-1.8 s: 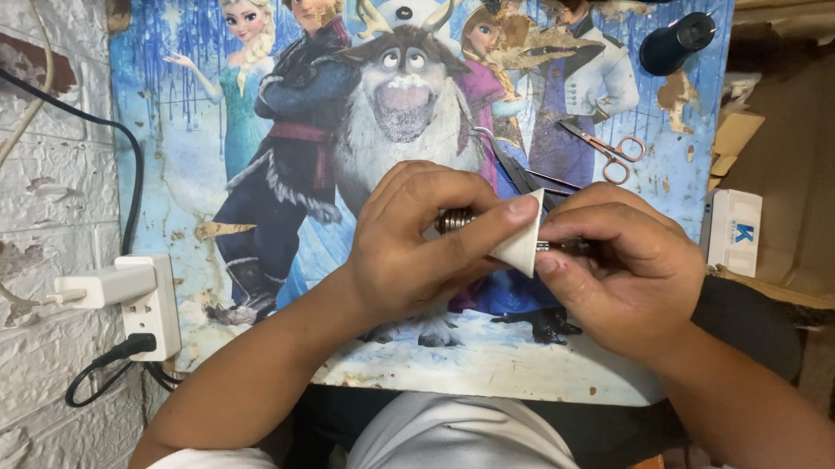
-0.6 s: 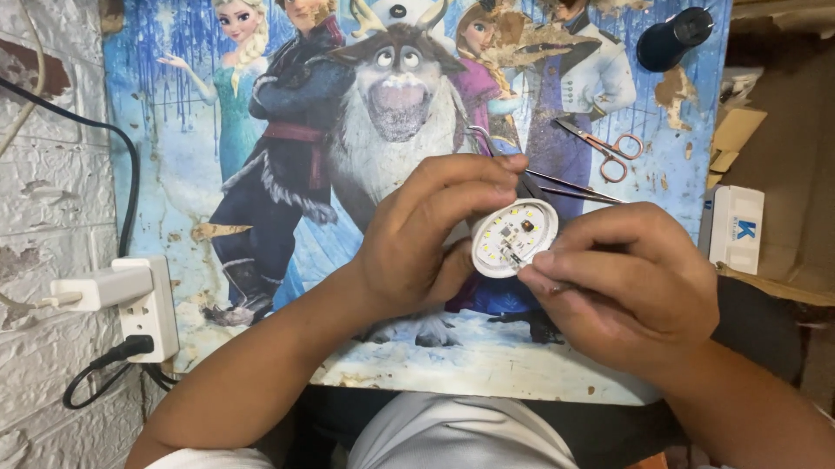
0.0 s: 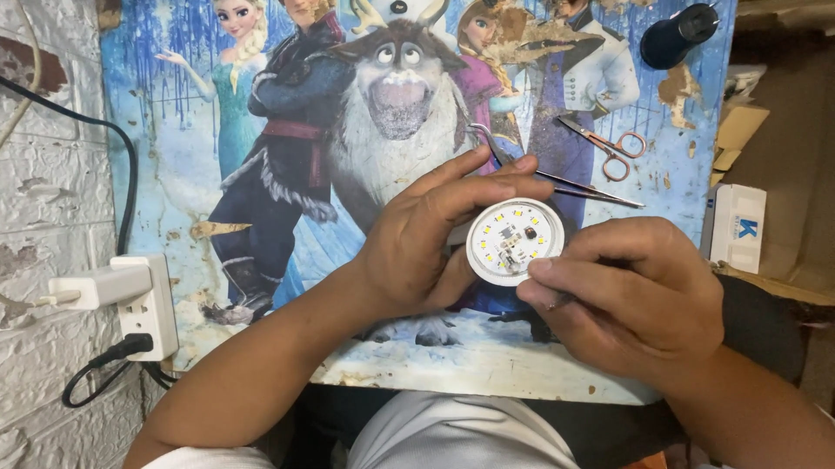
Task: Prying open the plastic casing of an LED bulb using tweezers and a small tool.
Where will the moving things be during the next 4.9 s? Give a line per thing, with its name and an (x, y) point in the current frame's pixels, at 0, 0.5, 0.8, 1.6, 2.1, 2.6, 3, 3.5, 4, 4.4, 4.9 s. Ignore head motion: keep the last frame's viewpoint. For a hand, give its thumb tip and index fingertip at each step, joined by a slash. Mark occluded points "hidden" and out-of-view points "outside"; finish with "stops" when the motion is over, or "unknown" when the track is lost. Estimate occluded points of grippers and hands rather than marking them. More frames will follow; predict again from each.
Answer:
white LED bulb: (514, 242) (515, 244) (517, 245) (517, 246) (519, 247) (519, 243) (514, 236) (501, 235) (498, 234) (482, 248) (481, 248)
black tweezers: hidden hidden hidden hidden hidden hidden hidden (616, 237) (674, 260) (664, 269) (621, 289)
left hand: (492, 240)/(509, 191) (491, 241)/(514, 196) (492, 235)/(518, 204) (489, 238)/(517, 198) (493, 236)/(516, 195) (497, 241)/(512, 195) (503, 238)/(507, 180) (513, 236)/(483, 194) (513, 240)/(474, 194) (508, 237)/(498, 202) (498, 249)/(497, 210)
right hand: (528, 287)/(543, 269) (526, 292)/(539, 271) (533, 282)/(531, 258) (530, 298)/(560, 272) (528, 298)/(560, 272) (531, 292)/(560, 262) (583, 272)/(617, 233) (612, 237)/(622, 224) (669, 249)/(653, 203) (637, 264)/(628, 227) (579, 286)/(589, 255)

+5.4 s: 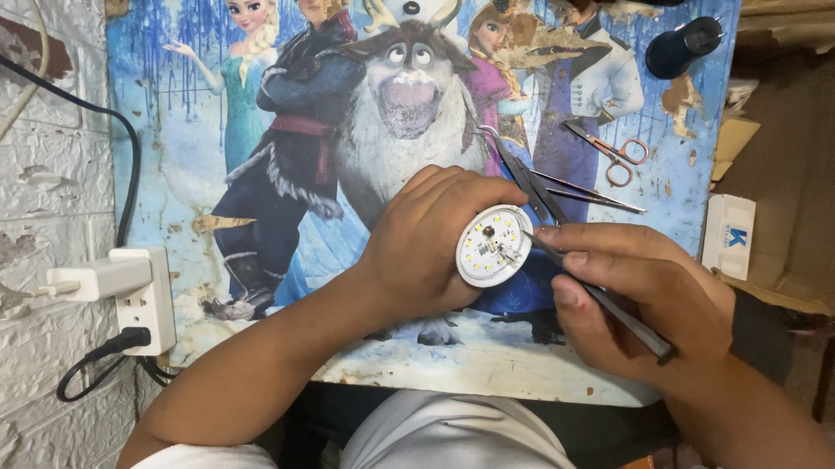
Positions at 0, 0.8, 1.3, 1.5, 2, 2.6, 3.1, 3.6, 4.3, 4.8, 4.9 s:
white LED bulb: (494, 245) (497, 246) (493, 249) (492, 248) (453, 180) (432, 161) (433, 163) (438, 166) (444, 171) (459, 183) (462, 186)
black tweezers: (600, 297) (585, 287) (620, 262) (613, 271) (712, 182) (706, 233) (540, 260) (523, 230) stops
purple straight tweezers: (586, 193) (586, 193) (586, 193) (586, 193) (586, 193) (586, 193) (586, 193) (569, 188) (600, 195) (596, 201) (596, 202)
left hand: (501, 244)/(516, 202) (503, 241)/(510, 202) (505, 248)/(511, 207) (502, 244)/(509, 205) (489, 199)/(463, 130) (484, 193)/(439, 106) (476, 188)/(439, 104) (480, 191)/(446, 109) (486, 195)/(452, 113) (502, 207)/(471, 127) (504, 209)/(474, 131)
right hand: (563, 284)/(575, 262) (544, 275)/(556, 259) (569, 262)/(578, 238) (566, 268)/(578, 247) (658, 171)/(671, 160) (661, 217)/(677, 202) (526, 295)/(511, 224) (579, 204)/(582, 172) (603, 211)/(598, 182) (609, 209)/(598, 196) (608, 212)/(598, 199)

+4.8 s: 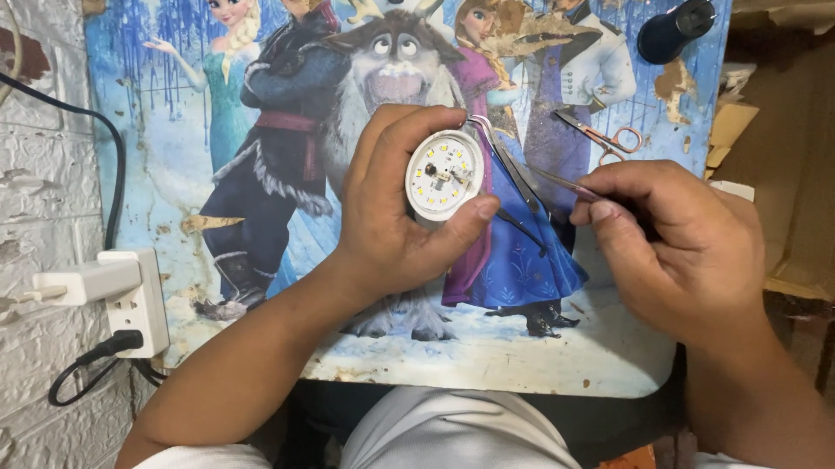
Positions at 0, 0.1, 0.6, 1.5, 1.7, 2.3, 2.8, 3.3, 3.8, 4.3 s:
white LED bulb: (444, 176) (447, 179) (424, 172) (426, 171) (426, 173) (419, 170) (412, 169) (439, 222) (453, 241) (474, 264)
black tweezers: (511, 223) (511, 223) (511, 223) (511, 223) (511, 223) (511, 223) (523, 222) (556, 222) (546, 229) (547, 233)
purple straight tweezers: (581, 190) (580, 192) (626, 161) (559, 148) stops
dark gray straight tweezers: (515, 176) (515, 176) (515, 176) (530, 192) (531, 183) (553, 186) (557, 161) stops
left hand: (488, 199)/(454, 118) (490, 202)/(458, 122) (482, 198)/(428, 105) (480, 192)/(434, 108) (483, 194)/(436, 108) (475, 191)/(430, 106) (470, 188)/(419, 104) (510, 249)/(457, 174) (517, 276)/(507, 193) (516, 293)/(532, 195)
right hand: (599, 199)/(588, 185) (598, 202)/(588, 189) (636, 175)/(642, 149) (536, 199)/(547, 187) (530, 198)/(533, 161) (559, 194)/(544, 163) (525, 231)/(544, 223) (573, 234)/(566, 232) (563, 243)/(558, 248) (566, 234)/(522, 246)

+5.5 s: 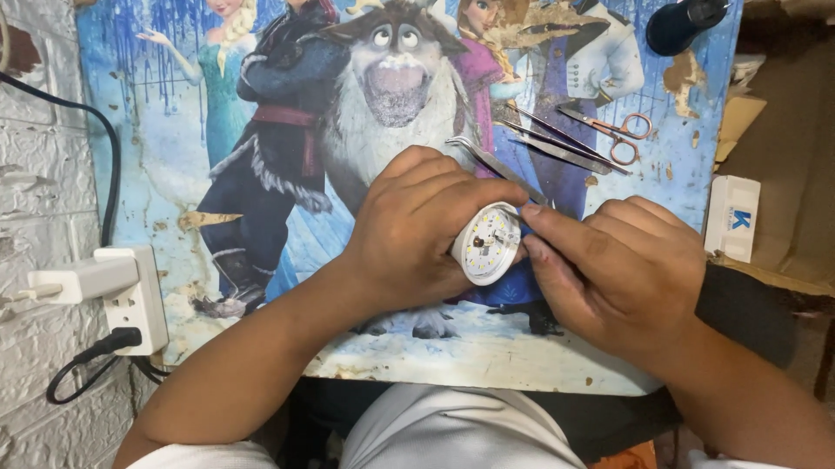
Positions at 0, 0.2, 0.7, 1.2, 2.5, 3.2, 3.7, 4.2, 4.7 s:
white LED bulb: (489, 244) (489, 244) (489, 242) (487, 247) (482, 251) (467, 237) (466, 245) (470, 257) (467, 256)
black tweezers: (526, 225) (523, 226) (521, 225) (519, 226) (525, 230) (558, 235) (507, 259) (501, 266) (494, 265)
left hand: (518, 226)/(519, 197) (517, 226)/(519, 196) (514, 221)/(516, 193) (527, 249)/(519, 194) (520, 260)/(529, 200) (522, 277)/(515, 203) (521, 271)/(506, 227) (508, 281)/(506, 248) (494, 280)/(514, 243)
right hand: (533, 235)/(531, 214) (530, 236)/(530, 215) (531, 234)/(526, 212) (531, 234)/(524, 219) (538, 239)/(524, 221) (567, 246)/(560, 223) (542, 257)/(515, 244) (553, 247)/(515, 249) (525, 246)/(511, 246)

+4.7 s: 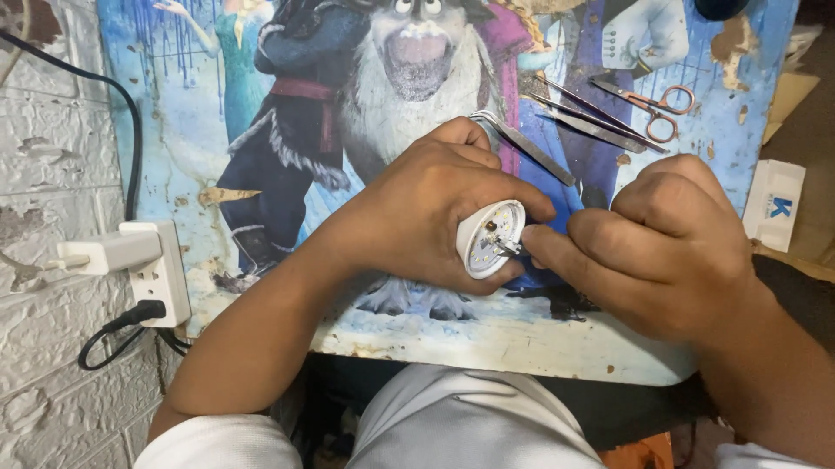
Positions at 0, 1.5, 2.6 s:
white LED bulb: (492, 238) (492, 232) (491, 211)
left hand: (520, 264)/(543, 226) (514, 266)/(542, 224) (520, 255)/(542, 196)
right hand: (555, 229)/(539, 229) (549, 250)/(529, 235) (568, 240)/(534, 225)

